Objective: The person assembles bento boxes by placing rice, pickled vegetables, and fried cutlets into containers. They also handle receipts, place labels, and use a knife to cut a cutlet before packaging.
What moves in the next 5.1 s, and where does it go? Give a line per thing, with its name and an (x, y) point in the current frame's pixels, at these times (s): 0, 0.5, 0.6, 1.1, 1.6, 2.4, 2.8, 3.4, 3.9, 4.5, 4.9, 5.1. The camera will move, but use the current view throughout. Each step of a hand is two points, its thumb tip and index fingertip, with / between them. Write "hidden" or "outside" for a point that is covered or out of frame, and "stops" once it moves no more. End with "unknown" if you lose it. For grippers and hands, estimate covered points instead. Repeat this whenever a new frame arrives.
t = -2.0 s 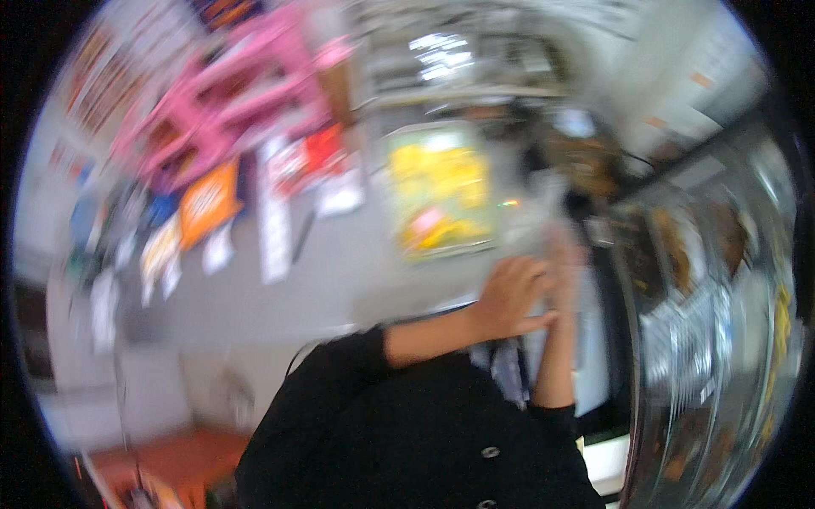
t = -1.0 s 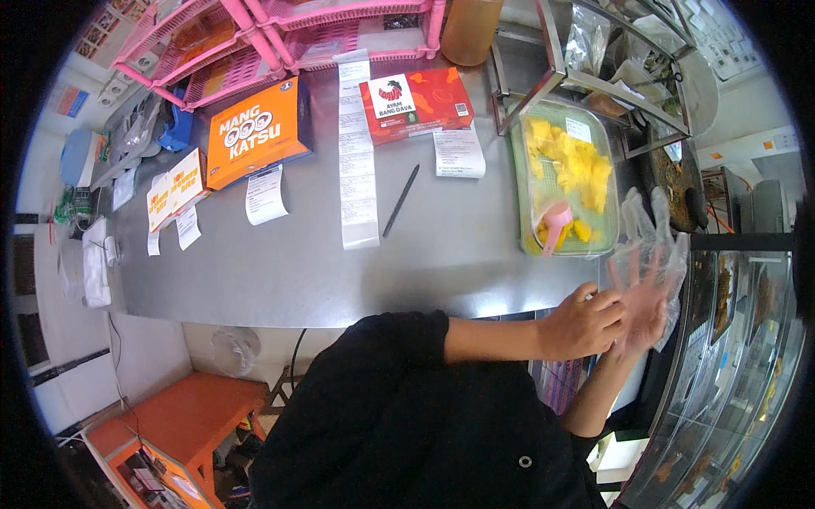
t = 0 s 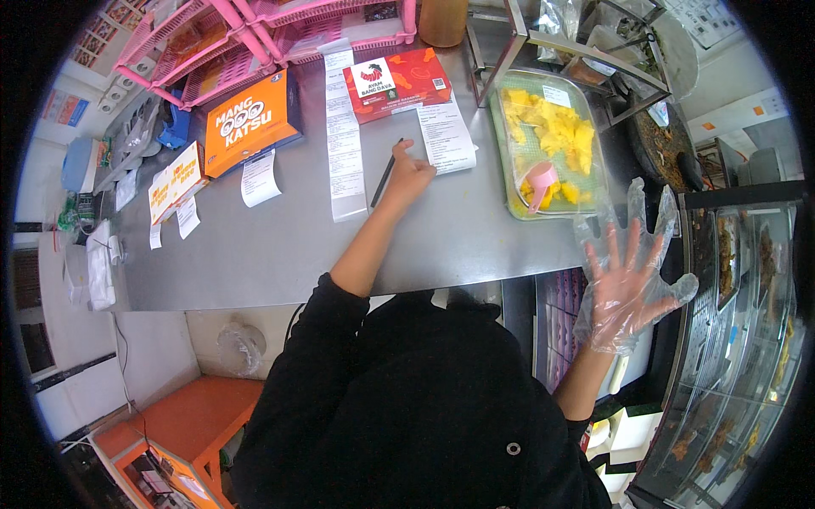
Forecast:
fried chicken piece: hidden hidden hidden (723, 279) (723, 279) (745, 263) (645, 169) (641, 154) (633, 121) (768, 258) (761, 278) (761, 278)
sliding glass display case door: (741, 274) (741, 274) (741, 274) (767, 269) (735, 413) stops
left hand: (432, 168)/(406, 143) (586, 322)/(608, 300) (597, 336)/(615, 331) (458, 231)/(462, 196) (443, 222)/(444, 204) (433, 239)/(434, 207) (437, 254)/(435, 217) (446, 264)/(445, 228) (430, 250)/(432, 216) (435, 230)/(439, 196) (439, 255)/(441, 216) (446, 256)/(446, 219)
right hand: (683, 305)/(658, 230) (688, 278)/(670, 200) (700, 288)/(691, 214) (744, 208)/(744, 206) (761, 281)/(765, 288) (759, 274)/(762, 273) (679, 173)/(681, 164) (650, 164)/(650, 163) (640, 126)/(648, 119) (764, 262)/(778, 269) (658, 146)/(659, 140) (639, 128)/(644, 128)

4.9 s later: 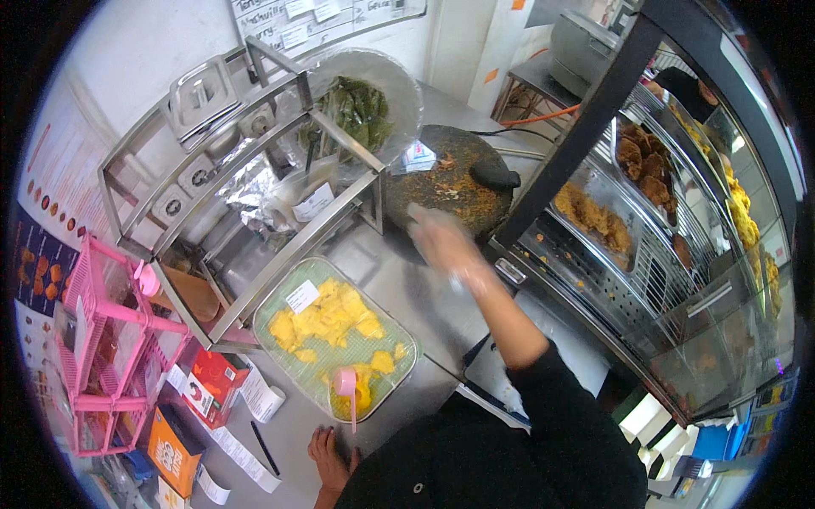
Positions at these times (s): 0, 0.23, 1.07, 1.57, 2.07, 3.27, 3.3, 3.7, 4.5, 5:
large white-handled knife: (537, 355) (537, 355) (537, 355) (537, 355) (537, 355) (535, 359) (537, 360) (578, 419) (568, 416) (566, 409)
sliding glass display case door: (726, 344) (726, 344) (726, 344) (726, 344) (726, 344) (613, 254) (615, 268) stops
left hand: (355, 452)/(330, 432) (358, 453)/(332, 436) (338, 441)/(323, 428) (338, 423)/(320, 410) (646, 333)/(664, 315) (580, 191)/(562, 153) (582, 245)/(569, 211) (543, 392)/(550, 380) (554, 378)/(579, 372) (555, 367)/(577, 362)
right hand: (425, 227)/(425, 210) (411, 192)/(419, 181) (417, 206)/(430, 188) (680, 245)/(683, 243) (642, 290)/(644, 274) (557, 397)/(558, 380) (558, 395)/(559, 378) (573, 471)/(583, 458) (557, 467)/(569, 437) (552, 455)/(568, 426)

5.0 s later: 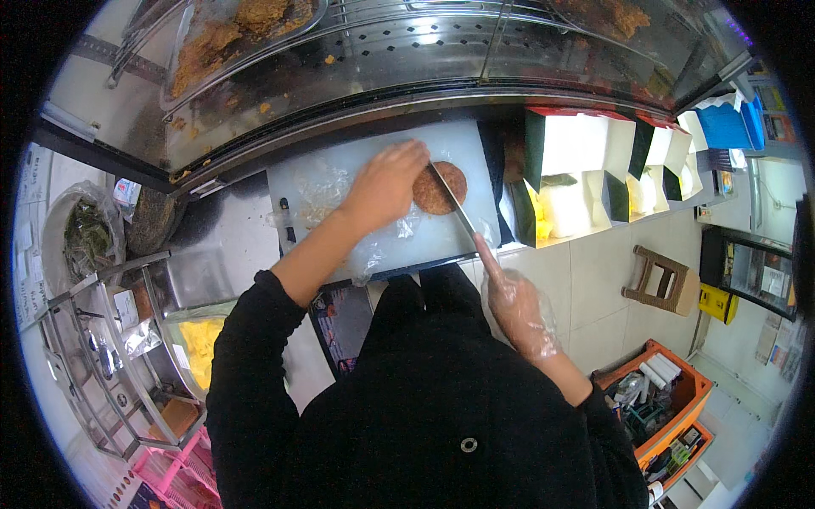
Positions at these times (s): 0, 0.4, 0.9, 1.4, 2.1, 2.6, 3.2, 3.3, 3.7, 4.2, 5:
large white-handled knife: (461, 214) (453, 220) (441, 198) (463, 192) (487, 177) (485, 140) stops
round brown patty: (439, 187) (439, 187) (439, 187) (439, 187) (439, 187) (416, 215) (440, 177) (434, 174) (436, 129) (357, 322) (298, 499)
left hand: (399, 180)/(423, 149) (391, 200)/(416, 165) (388, 190)/(409, 152) (417, 183)/(433, 148) (349, 253)/(351, 196) (303, 354)/(272, 321) (345, 421)/(305, 416) (343, 433)/(306, 433) (328, 498)/(326, 508) (306, 485)/(280, 488) outside
right hand: (498, 275)/(480, 233) (490, 280)/(471, 240) (489, 269)/(469, 228) (504, 255)/(488, 217) (518, 254)/(512, 213) (430, 187)/(446, 172) (451, 163)/(453, 154) (450, 158)/(450, 149) (435, 121)/(436, 111) (425, 128)/(421, 116) (292, 491)/(284, 480)

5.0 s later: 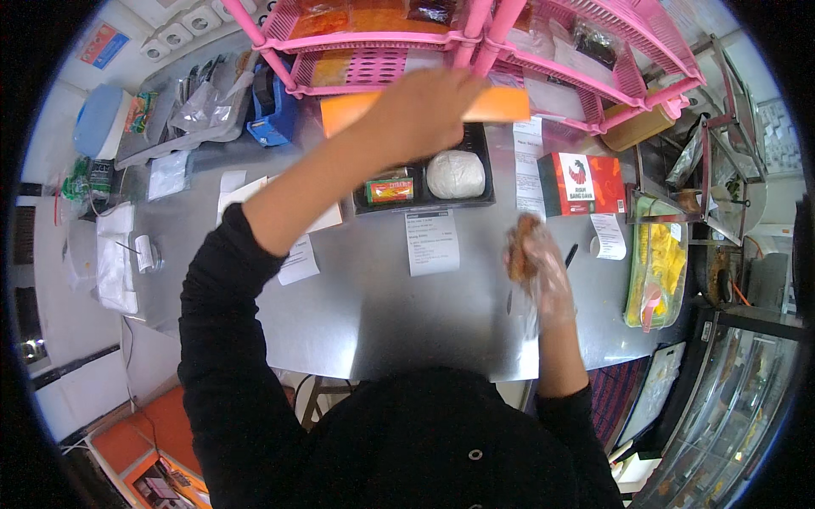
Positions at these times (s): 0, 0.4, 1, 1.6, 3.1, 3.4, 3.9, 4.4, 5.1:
orange Mang Katsu bento box: (424, 159) (423, 143) stops
black pen: (570, 256) (570, 256) (570, 256) (570, 256) (570, 256) (570, 256) (600, 306) (464, 263) (468, 274)
round brown patty: (521, 248) (448, 126) (448, 134) stops
left hand: (458, 121)/(489, 89) (463, 62)/(480, 39) (600, 232)/(602, 215) (676, 354)/(677, 349) (397, 410)/(389, 406) (408, 296)/(421, 261) (409, 296)/(417, 258) stops
right hand: (523, 235)/(518, 213) (455, 137)/(442, 116) (569, 298)/(583, 263) (613, 442)/(626, 433) (569, 374)/(560, 375) (586, 289)/(579, 275) (587, 283)/(591, 271) (438, 249)/(439, 248) (453, 254)/(453, 254)

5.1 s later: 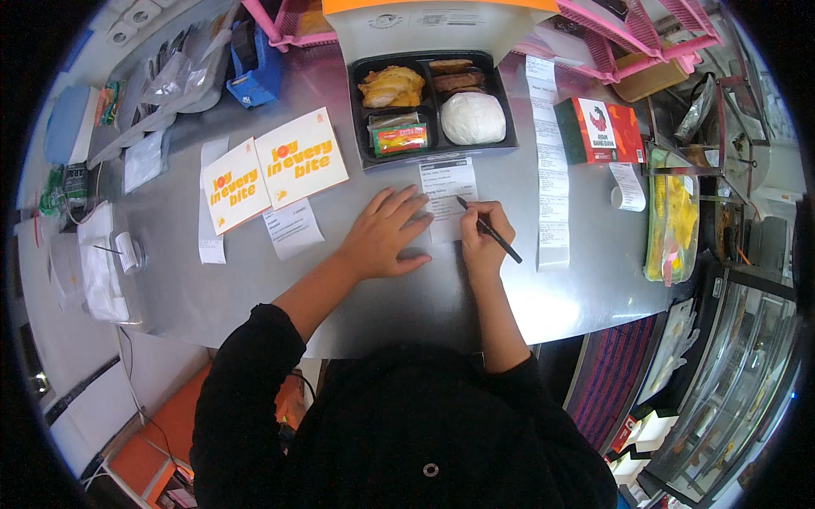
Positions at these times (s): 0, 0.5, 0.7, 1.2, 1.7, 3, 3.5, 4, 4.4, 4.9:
black pen: (489, 229) (484, 240) (475, 237) (477, 240) (480, 238) (476, 241) (479, 241) (470, 246) (491, 246) (472, 249)
right hand: (470, 208)/(470, 209) (463, 216)/(465, 215) (453, 217)/(454, 217) (454, 223)/(455, 222) (458, 220)/(457, 220) (454, 220)/(455, 220) (461, 219)/(461, 218) (453, 224)/(453, 223) (468, 224)/(467, 225) (450, 231)/(453, 227)

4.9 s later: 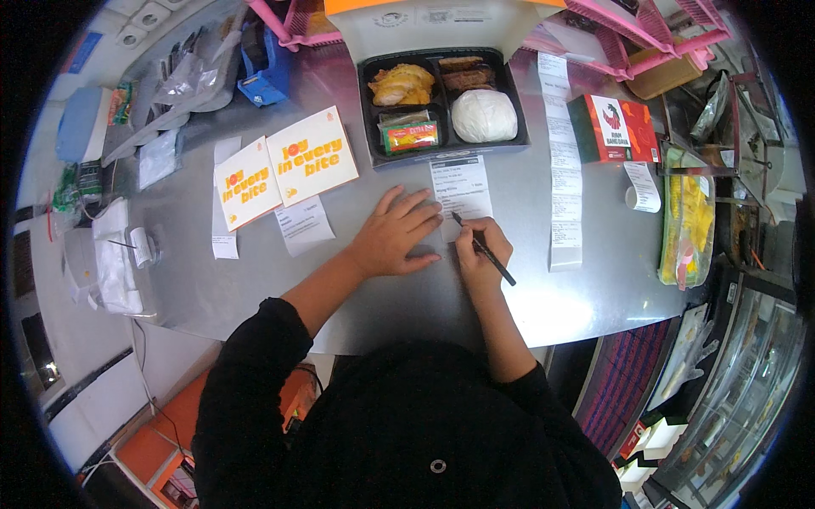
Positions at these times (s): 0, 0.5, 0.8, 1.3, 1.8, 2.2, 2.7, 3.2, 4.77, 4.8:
orange Mang Katsu bento box: (442, 89) (442, 89) (442, 89) (442, 89) (442, 89) (442, 89) (442, 89) (442, 89) (483, 206) (481, 209)
black pen: (484, 248) (493, 248) (487, 250) (489, 252) (504, 252) (464, 273) (155, 207) (155, 227) stops
short white order receipt: (461, 195) (461, 195) (461, 195) (461, 195) (462, 197) (405, 253) (108, 269) (149, 242) (132, 295) (132, 295)
right hand: (461, 229)/(465, 225) (478, 223)/(477, 224) (464, 230)/(465, 230) (477, 228)/(476, 228) (472, 226)/(476, 218) (433, 256)/(438, 254) (116, 219)/(123, 215) (170, 202)/(167, 196) (581, 197)/(570, 178) (576, 209)/(564, 195)

